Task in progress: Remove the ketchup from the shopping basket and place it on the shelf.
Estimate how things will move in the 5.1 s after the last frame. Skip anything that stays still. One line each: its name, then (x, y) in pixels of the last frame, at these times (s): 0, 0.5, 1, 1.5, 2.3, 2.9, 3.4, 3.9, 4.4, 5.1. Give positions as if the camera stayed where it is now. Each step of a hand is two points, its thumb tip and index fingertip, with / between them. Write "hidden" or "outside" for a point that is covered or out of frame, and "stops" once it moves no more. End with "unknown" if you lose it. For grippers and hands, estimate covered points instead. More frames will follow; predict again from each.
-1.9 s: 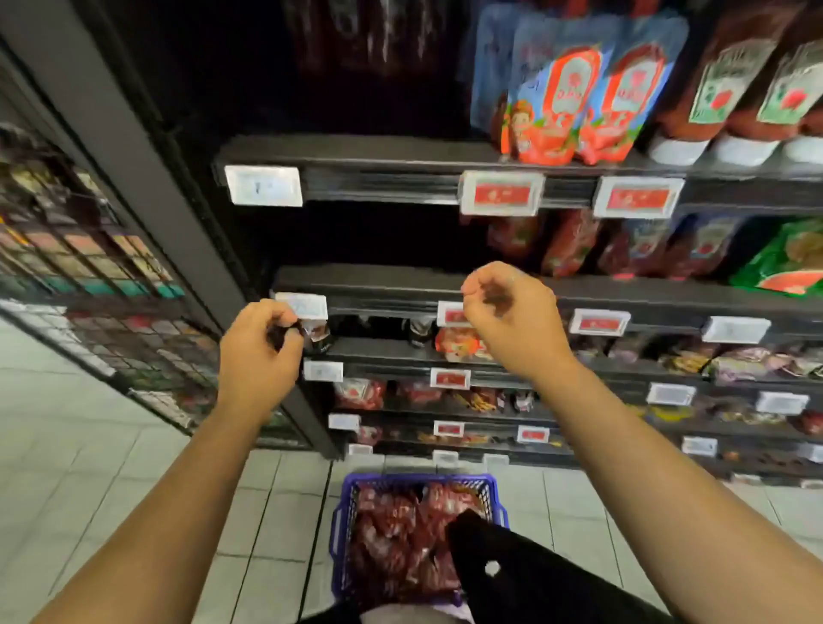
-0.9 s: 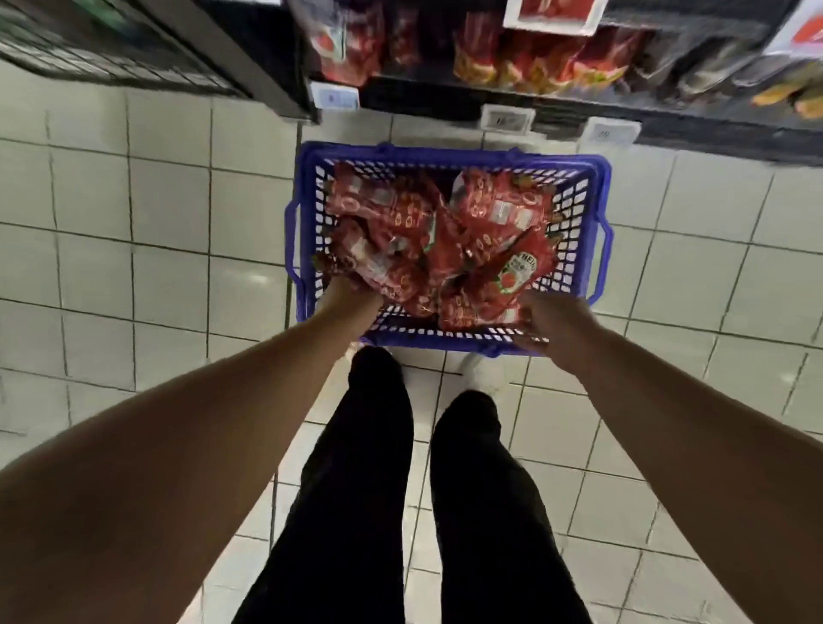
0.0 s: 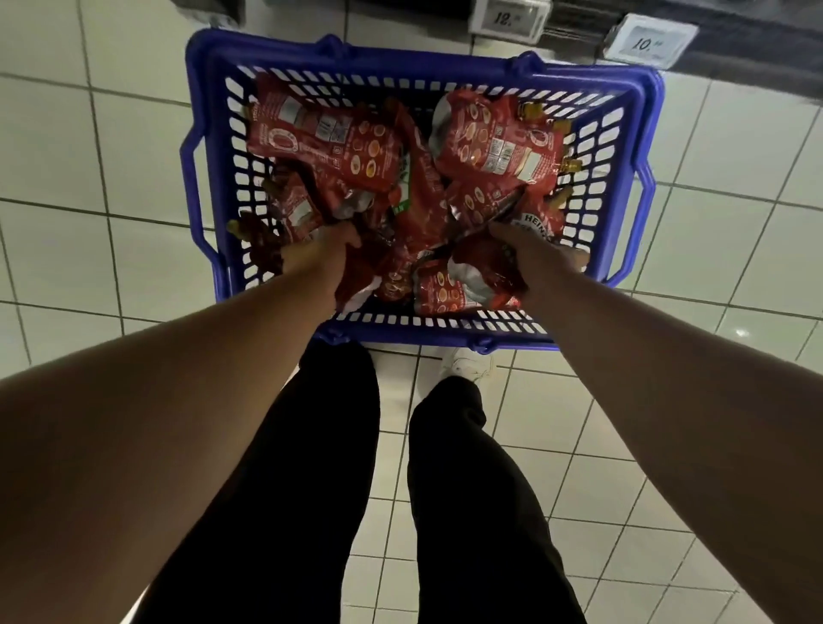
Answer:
red Heinz ketchup pouch: (321, 261) (312, 327) hidden hidden hidden hidden hidden hidden hidden hidden
red Heinz ketchup pouch: (512, 251) (601, 373) hidden hidden hidden hidden hidden hidden hidden hidden
left hand: (358, 240)/(331, 243) (260, 445)/(354, 297) unknown
right hand: (479, 230)/(495, 239) (573, 384)/(535, 337) unknown

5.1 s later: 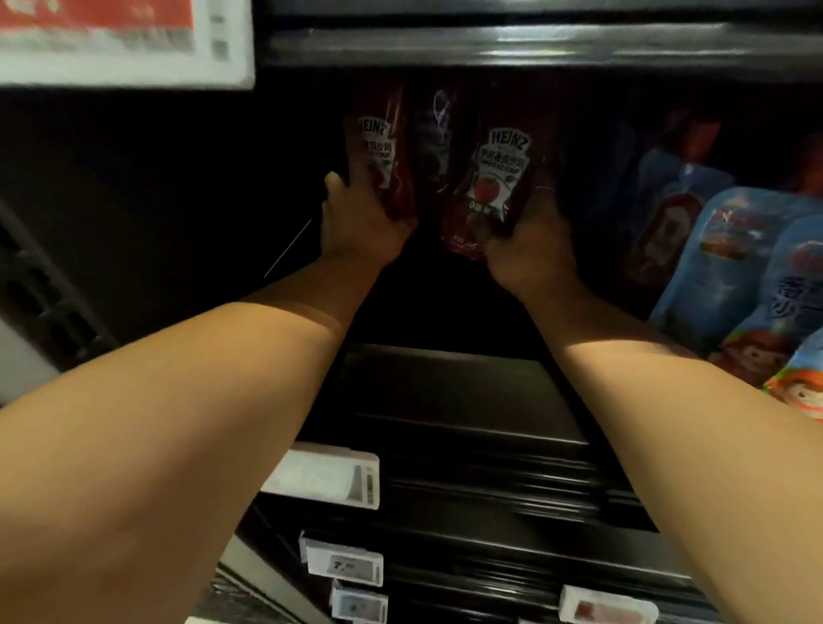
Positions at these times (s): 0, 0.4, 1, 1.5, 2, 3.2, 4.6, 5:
red Heinz ketchup pouch: (379, 152) (376, 151) (364, 144) (363, 149) (362, 151) (367, 183) stops
red Heinz ketchup pouch: (496, 174) (452, 161) (434, 150) (426, 150) (422, 153) (425, 188) stops
left hand: (417, 212)/(345, 130) (408, 196)/(349, 129) (396, 194)/(327, 124) (387, 203)/(351, 164) (392, 203)/(346, 161) (412, 269)/(408, 254) outside outside
right hand: (475, 215)/(515, 173) (450, 213)/(482, 156) (428, 207)/(455, 160) (412, 222)/(443, 182) (419, 226)/(447, 179) (584, 334)/(595, 310) outside outside

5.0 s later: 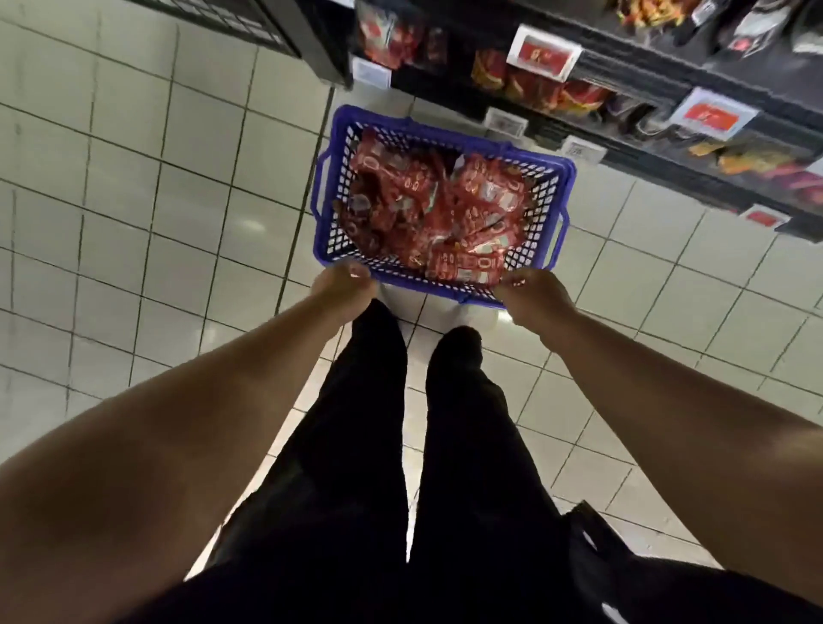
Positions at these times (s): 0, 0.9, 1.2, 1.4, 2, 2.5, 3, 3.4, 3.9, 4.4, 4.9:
red Heinz ketchup pouch: (364, 233) (364, 231) (364, 230) (358, 228) outside hidden hidden hidden hidden hidden hidden
red Heinz ketchup pouch: (441, 210) (434, 198) (429, 198) (428, 216) (564, 96) hidden hidden hidden hidden hidden hidden
right hand: (499, 289)/(497, 296) (418, 204)/(463, 194) (419, 211)/(448, 202) (425, 219)/(438, 223) (522, 231)/(528, 113) unknown

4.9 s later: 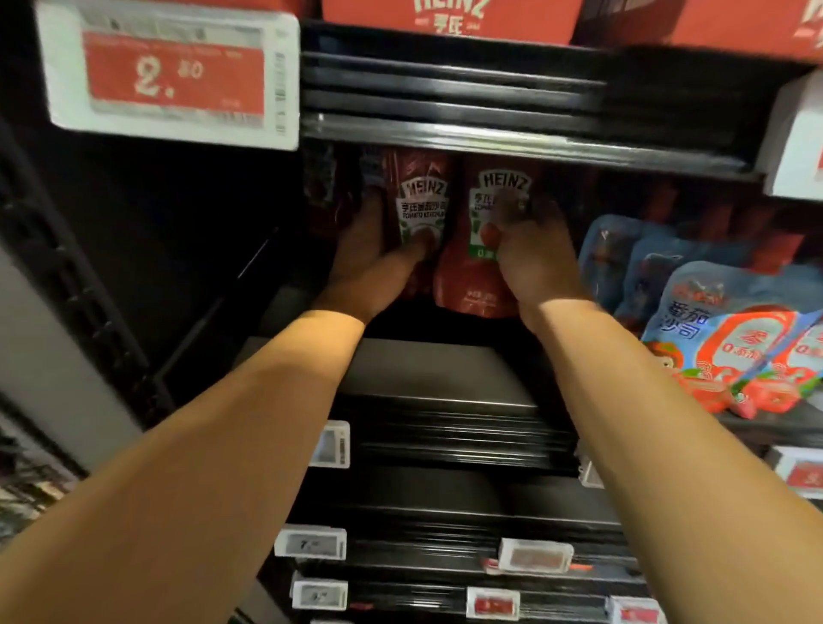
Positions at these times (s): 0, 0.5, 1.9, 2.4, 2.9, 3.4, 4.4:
red Heinz ketchup pouch: (420, 216) (412, 206) (448, 192) stops
red Heinz ketchup pouch: (489, 235) (474, 214) (501, 190) (493, 193) stops
left hand: (433, 238)/(406, 195) (412, 227)/(389, 195) (435, 254)/(426, 230) (403, 223)/(312, 190) (405, 223)/(308, 190) (404, 224)/(308, 188) (353, 281)/(344, 275)
right hand: (498, 201)/(492, 202) (464, 167)/(489, 167) (464, 232)/(519, 190) (432, 230)/(514, 194) (428, 231)/(523, 194) (433, 234)/(523, 203) (489, 297)/(494, 299)

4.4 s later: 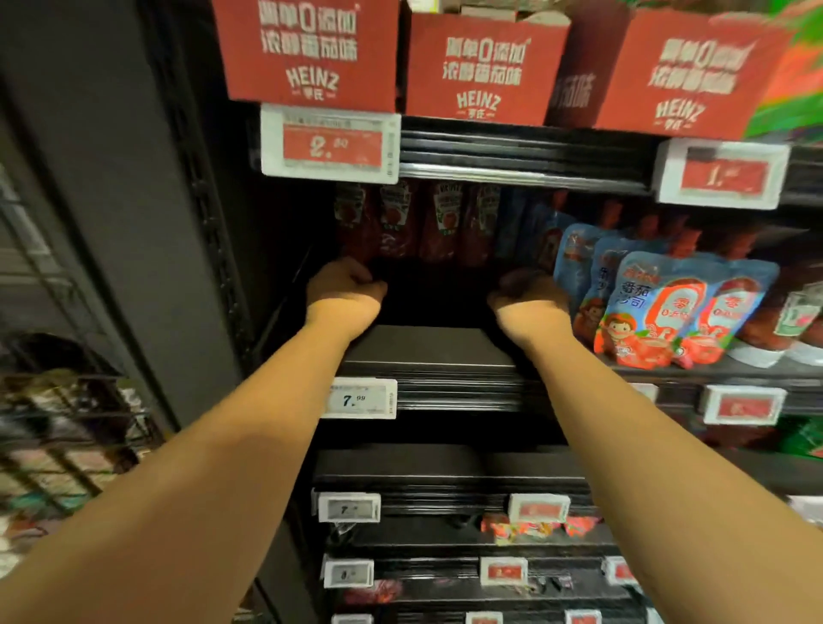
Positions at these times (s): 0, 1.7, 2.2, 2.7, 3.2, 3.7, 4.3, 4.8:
red Heinz ketchup pouch: hidden outside outside outside outside outside outside (456, 557)
red Heinz ketchup pouch: hidden outside outside outside outside outside outside (610, 552)
left hand: (381, 283)/(373, 279) outside unknown
right hand: (491, 291)/(494, 294) outside unknown

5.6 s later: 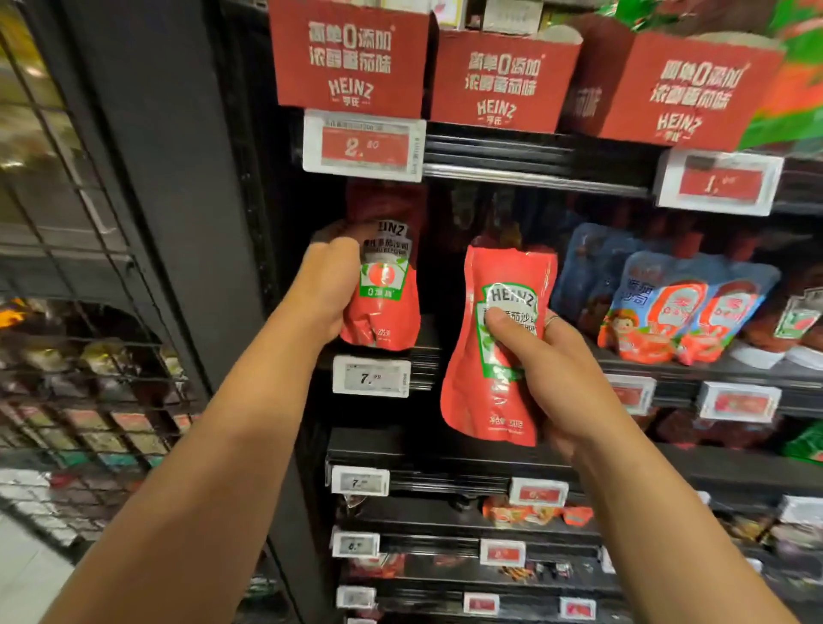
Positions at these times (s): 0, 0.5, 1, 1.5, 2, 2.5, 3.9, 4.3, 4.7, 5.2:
red Heinz ketchup pouch: (383, 266) (380, 238) (372, 232) (370, 225) (371, 211) (371, 203) (366, 208) (366, 216) stops
red Heinz ketchup pouch: (502, 344) (493, 286) (450, 235) (447, 226) (450, 217) (416, 208) (405, 211) (405, 222) stops
left hand: (368, 236)/(388, 237) (368, 205)/(364, 204) (361, 207)/(351, 208) (402, 246)/(334, 186) (387, 235)/(351, 202) (387, 246)/(357, 219) (376, 249)/(345, 228) (368, 257)/(366, 251) (385, 274)/(388, 268) (393, 330)/(407, 318)
right hand: (488, 312)/(482, 314) (480, 267)/(482, 280) (433, 206)/(445, 206) (438, 222)/(454, 212) (446, 227)/(460, 217) (413, 229)/(431, 214) (401, 257)/(419, 234) (445, 264)/(454, 255) (483, 306)/(491, 294) (558, 347)/(556, 331)

